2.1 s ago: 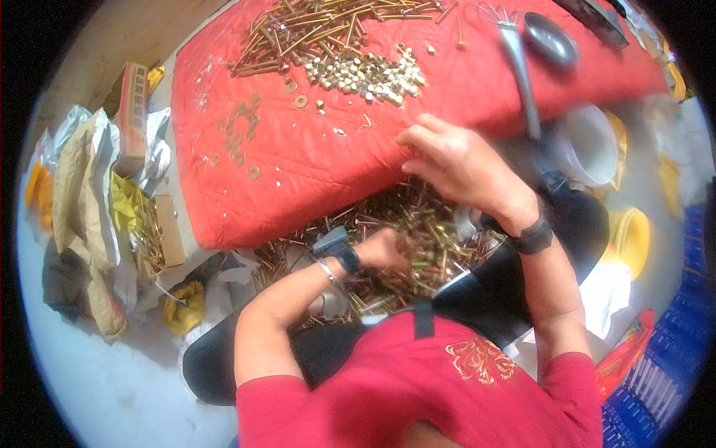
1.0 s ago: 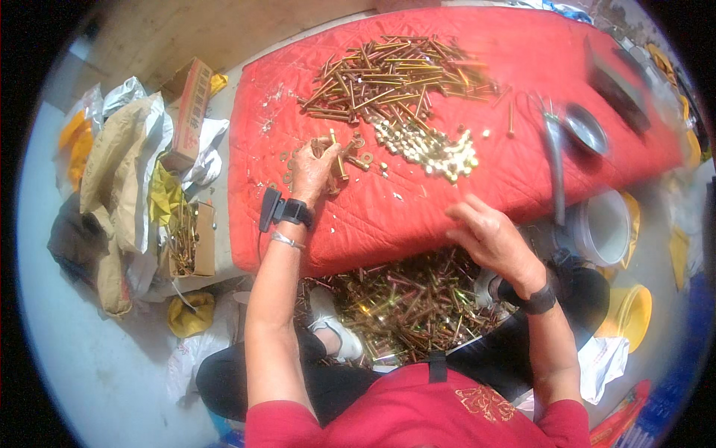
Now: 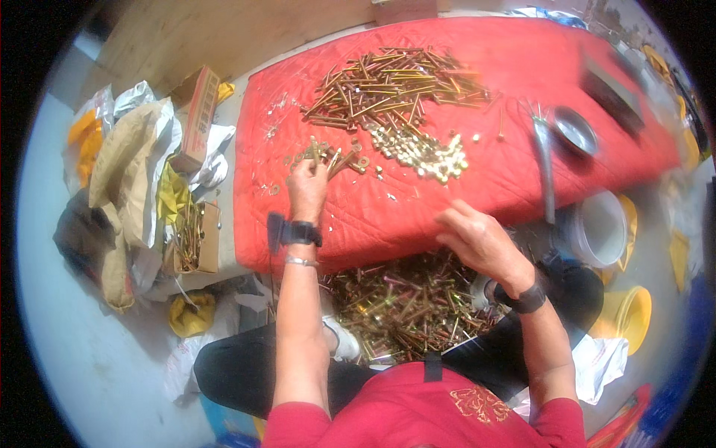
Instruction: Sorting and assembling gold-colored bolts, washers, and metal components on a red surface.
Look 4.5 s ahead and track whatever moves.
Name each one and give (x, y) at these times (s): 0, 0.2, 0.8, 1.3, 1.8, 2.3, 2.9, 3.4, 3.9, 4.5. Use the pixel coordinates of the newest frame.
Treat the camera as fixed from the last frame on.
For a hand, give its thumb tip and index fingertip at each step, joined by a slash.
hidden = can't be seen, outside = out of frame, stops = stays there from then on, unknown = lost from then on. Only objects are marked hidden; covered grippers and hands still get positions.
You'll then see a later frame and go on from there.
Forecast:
gold bolt with washer: (314, 155) (296, 151) (426, 238) (447, 227) hidden hidden hidden hidden hidden hidden
gold bolt with washer: (331, 171) (331, 171) (331, 171) (331, 171) (326, 167) (313, 171) (427, 231) (419, 256) hidden hidden
gold bolt with washer: (342, 164) (342, 164) (342, 164) (342, 164) (342, 164) (342, 164) (342, 164) (342, 164) (343, 165) (406, 195)
left hand: (323, 164)/(321, 164) (296, 164)/(307, 158) (409, 240)/(424, 240) (436, 230)/(443, 233) (345, 180)/(337, 175) (310, 176)/(323, 167) (410, 231)/(420, 230) (414, 250)/(424, 248) (346, 171)/(341, 163) (394, 198)/(396, 183)
right hand: (444, 237)/(448, 224) (444, 237)/(444, 222) (446, 243)/(439, 208) (464, 223)/(445, 197) (441, 235)/(435, 206) (440, 239)/(435, 216) (448, 236)/(442, 200) (448, 244)/(434, 221) (438, 238)/(430, 212) (439, 227)/(442, 189)

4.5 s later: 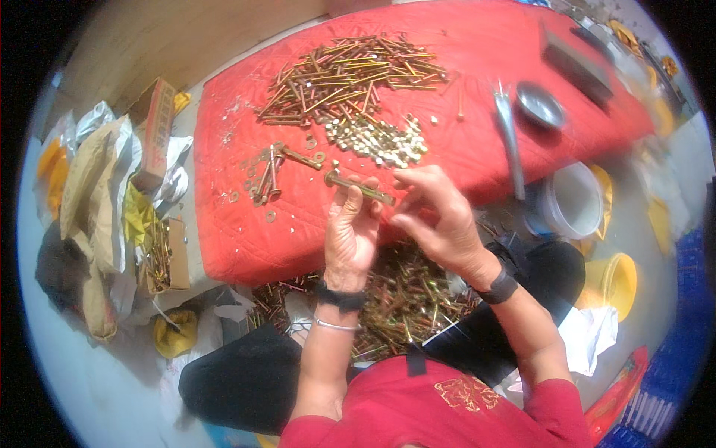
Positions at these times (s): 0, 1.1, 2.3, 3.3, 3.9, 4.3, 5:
gold bolt with washer: (359, 187) (400, 216) hidden hidden hidden hidden hidden
gold bolt with washer: (273, 170) (273, 170) (344, 196) (400, 211) hidden hidden hidden
gold bolt with washer: (266, 185) (266, 185) (266, 185) (266, 185) (266, 185) (251, 185) (387, 212)
left hand: (351, 191)/(351, 176) (390, 217)/(385, 210) (327, 197)/(348, 191) (390, 215)/(395, 213) (273, 191)/(265, 192) (262, 172)/(258, 168) (386, 218)/(390, 205)
right hand: (400, 217)/(398, 177) (425, 208)/(405, 182) (399, 217)/(393, 190) (424, 211)/(413, 189) (397, 230)/(390, 208) (399, 230)/(392, 209) (405, 213)/(394, 188)

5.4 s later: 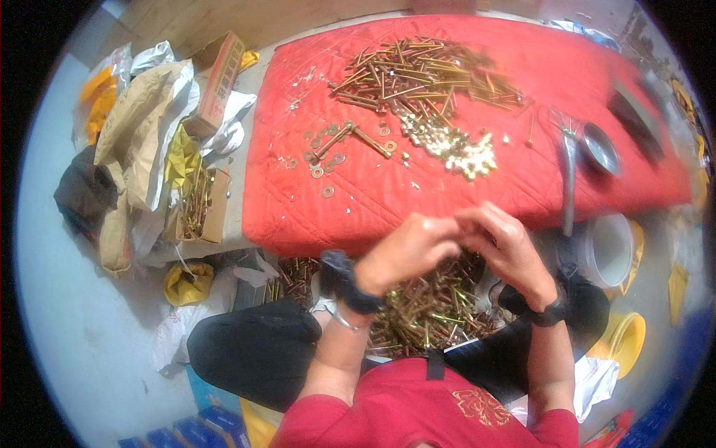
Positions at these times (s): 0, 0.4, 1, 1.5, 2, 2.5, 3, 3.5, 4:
gold bolt with washer: (333, 142) (334, 140) (386, 167) (475, 218) (472, 216) hidden hidden hidden hidden
gold bolt with washer: (371, 142) (371, 142) (371, 142) (371, 142) (371, 142) (374, 144) (352, 136) (468, 218) (476, 220)
left hand: (452, 249)/(459, 237) (335, 147)/(327, 141) (384, 174)/(389, 166) (451, 224)/(457, 218) (449, 219)/(454, 215) (380, 149)/(383, 141) (349, 141)/(360, 133) (448, 217)/(456, 216) (460, 216)/(466, 216)
right hand: (468, 240)/(462, 217) (455, 240)/(455, 215) (465, 231)/(465, 207) (485, 225)/(479, 204) (474, 220)/(477, 190) (474, 215)/(481, 182) (467, 218)/(471, 192) (477, 228)/(484, 189) (484, 220)/(478, 192)

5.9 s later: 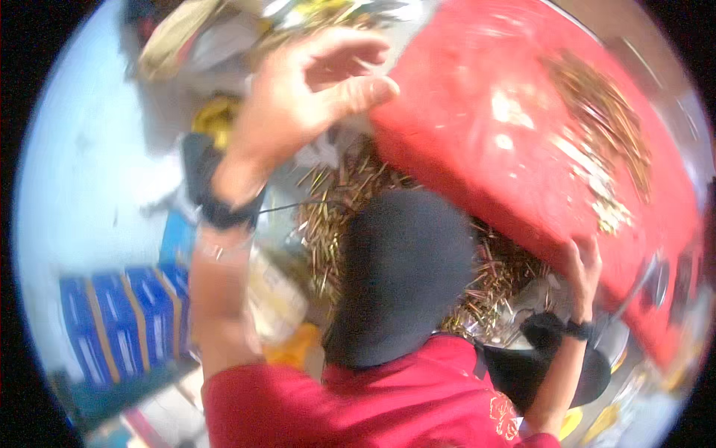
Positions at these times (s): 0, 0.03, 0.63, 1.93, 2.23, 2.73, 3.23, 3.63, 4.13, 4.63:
handful of gold bolts: hidden hidden hidden hidden hidden hidden hidden (314, 250) (284, 187) (535, 128)
left hand: (378, 86)/(388, 53) (347, 108)/(354, 80) (335, 249)/(313, 248) (336, 237)/(308, 225) (335, 240)/(310, 229) (330, 267)/(315, 253) (336, 253)/(315, 252) (328, 247)/(315, 246) (281, 179)/(287, 177) (553, 135)/(546, 120)
right hand: (571, 241)/(574, 238) (571, 241)/(574, 237) (574, 234)/(579, 229) (551, 235)/(564, 231) (556, 233)/(569, 229) (566, 236)/(576, 230) (572, 239)/(581, 234) (569, 240)/(578, 235) (555, 232)/(568, 225) (564, 224)/(570, 212)

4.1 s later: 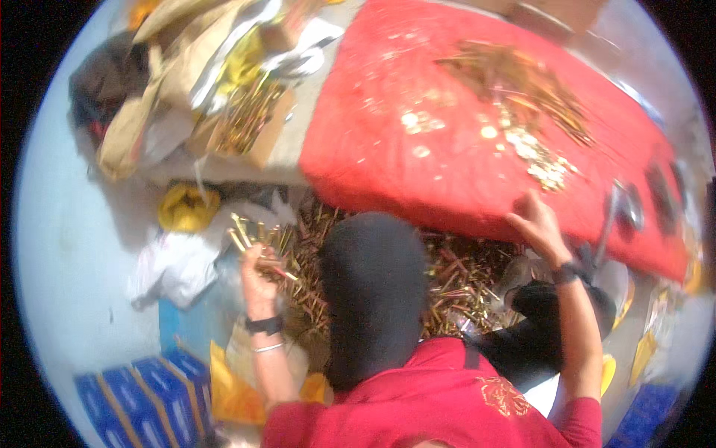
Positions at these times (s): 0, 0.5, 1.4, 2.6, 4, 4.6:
handful of gold bolts: (260, 251) (457, 132) (472, 142) (461, 128) stops
gold bolt with washer: hidden hidden (504, 151) (504, 151) (466, 157) (471, 162)
left hand: (255, 244)/(260, 241) (475, 133)/(467, 121) (459, 150)/(478, 126) (474, 177)/(475, 186) (454, 161)/(456, 148) (442, 158)/(445, 167)
right hand: (511, 216)/(522, 205) (514, 205)/(518, 193) (499, 168)/(505, 166) (507, 196)/(516, 162) (476, 166)/(483, 158) (483, 167)/(485, 153)

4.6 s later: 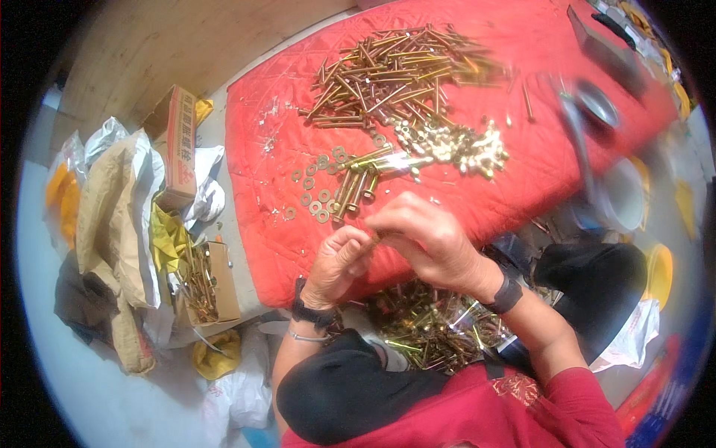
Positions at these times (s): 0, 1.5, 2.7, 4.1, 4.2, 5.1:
gold bolt with washer: (341, 190) (396, 241) (410, 218) hidden hidden hidden
left hand: (354, 241)/(366, 242) (382, 247)/(385, 251) (387, 225)/(400, 216) (388, 169)/(385, 155) (392, 163)/(389, 150) (356, 194)/(361, 185)
right hand: (386, 240)/(376, 228) (410, 237)/(396, 219) (425, 213)/(422, 181) (430, 218)/(429, 202) (429, 219)/(428, 203) (390, 227)/(395, 207)

